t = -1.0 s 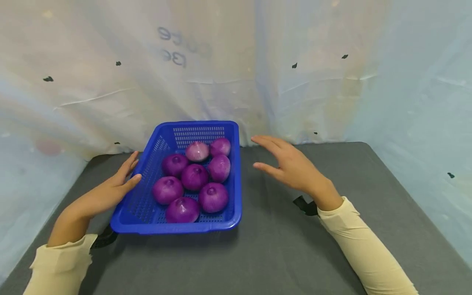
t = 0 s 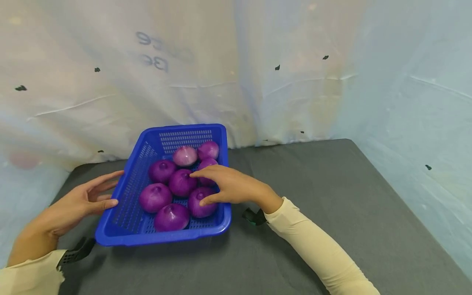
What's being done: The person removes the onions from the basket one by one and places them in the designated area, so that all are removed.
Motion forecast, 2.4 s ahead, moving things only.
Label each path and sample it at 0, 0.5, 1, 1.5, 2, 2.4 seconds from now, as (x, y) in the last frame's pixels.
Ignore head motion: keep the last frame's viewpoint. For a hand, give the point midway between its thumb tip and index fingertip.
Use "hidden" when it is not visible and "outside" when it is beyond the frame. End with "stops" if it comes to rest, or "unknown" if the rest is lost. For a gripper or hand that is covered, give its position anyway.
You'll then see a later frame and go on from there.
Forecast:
left hand: (117, 187) (111, 197) (110, 191) (115, 187) (120, 191) (120, 191)
right hand: (191, 190) (185, 193) (187, 196) (190, 197) (196, 201) (198, 205)

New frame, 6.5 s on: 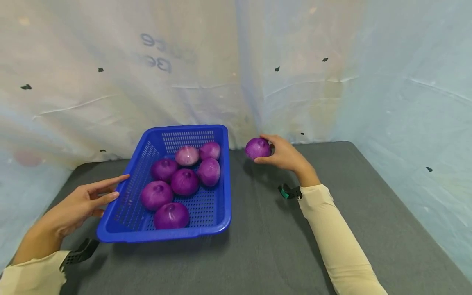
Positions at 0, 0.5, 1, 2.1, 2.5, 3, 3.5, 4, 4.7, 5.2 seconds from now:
purple onion: (258, 150) (257, 156) (256, 164) (256, 164) (256, 164) (255, 163) stops
right hand: (255, 148) (255, 153) (253, 161) (254, 160) (254, 160) (255, 160) (255, 150) (221, 160) (181, 199) (168, 215)

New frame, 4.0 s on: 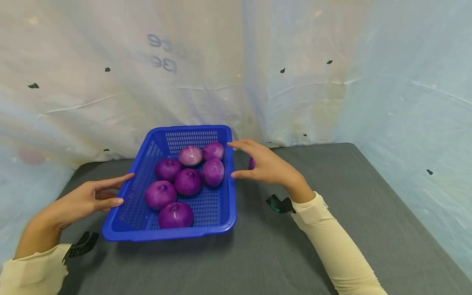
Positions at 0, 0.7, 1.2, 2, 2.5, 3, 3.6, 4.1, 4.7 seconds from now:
purple onion: (176, 216) (176, 216) (176, 216) (188, 216) (188, 212) (182, 200) (196, 189) (209, 178) (234, 161)
right hand: (226, 160) (186, 198) (172, 214) (182, 219) (182, 214) (176, 201) (191, 190) (205, 179) (230, 161)

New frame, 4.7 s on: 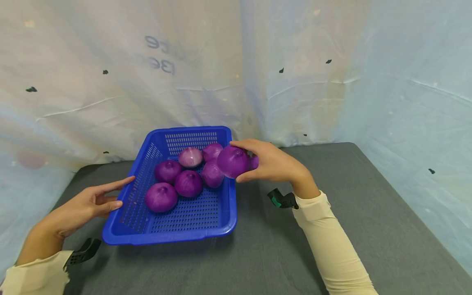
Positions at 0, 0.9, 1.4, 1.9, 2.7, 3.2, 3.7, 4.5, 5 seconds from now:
purple onion: (234, 162) (256, 153) (265, 149) (273, 148) (282, 145) (285, 146) stops
left hand: (124, 190) (123, 188) (123, 188) (122, 188) (125, 189) (125, 188) (126, 187) (119, 182) (120, 190)
right hand: (229, 162) (252, 153) (262, 150) (269, 147) (279, 145) (281, 146) (281, 146) stops

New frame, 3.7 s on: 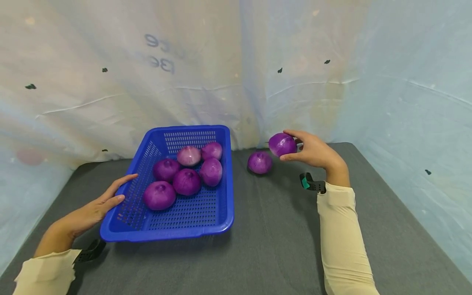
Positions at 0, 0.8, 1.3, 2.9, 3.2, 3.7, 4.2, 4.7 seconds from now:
purple onion: (282, 145) (283, 147) (286, 146) (282, 151) (284, 154) (287, 155) (287, 160) (287, 160)
right hand: (279, 145) (280, 147) (283, 146) (279, 151) (280, 152) (284, 154) (284, 158) (284, 154)

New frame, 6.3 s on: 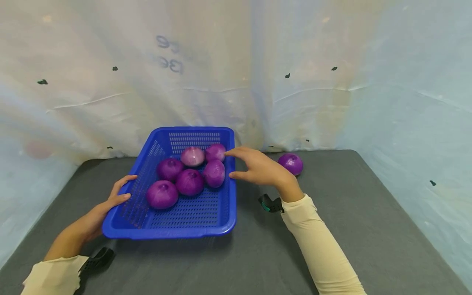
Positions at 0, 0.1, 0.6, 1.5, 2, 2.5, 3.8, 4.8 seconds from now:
light purple onion: (214, 174) (214, 174) (214, 174) (214, 174) (210, 174) (209, 177) (227, 155) (274, 150)
left hand: (129, 183) (128, 185) (132, 185) (149, 188) (149, 190) (149, 189) stops
right hand: (225, 164) (219, 166) (195, 171) (197, 174) (203, 175) (204, 177) (223, 156) (270, 150)

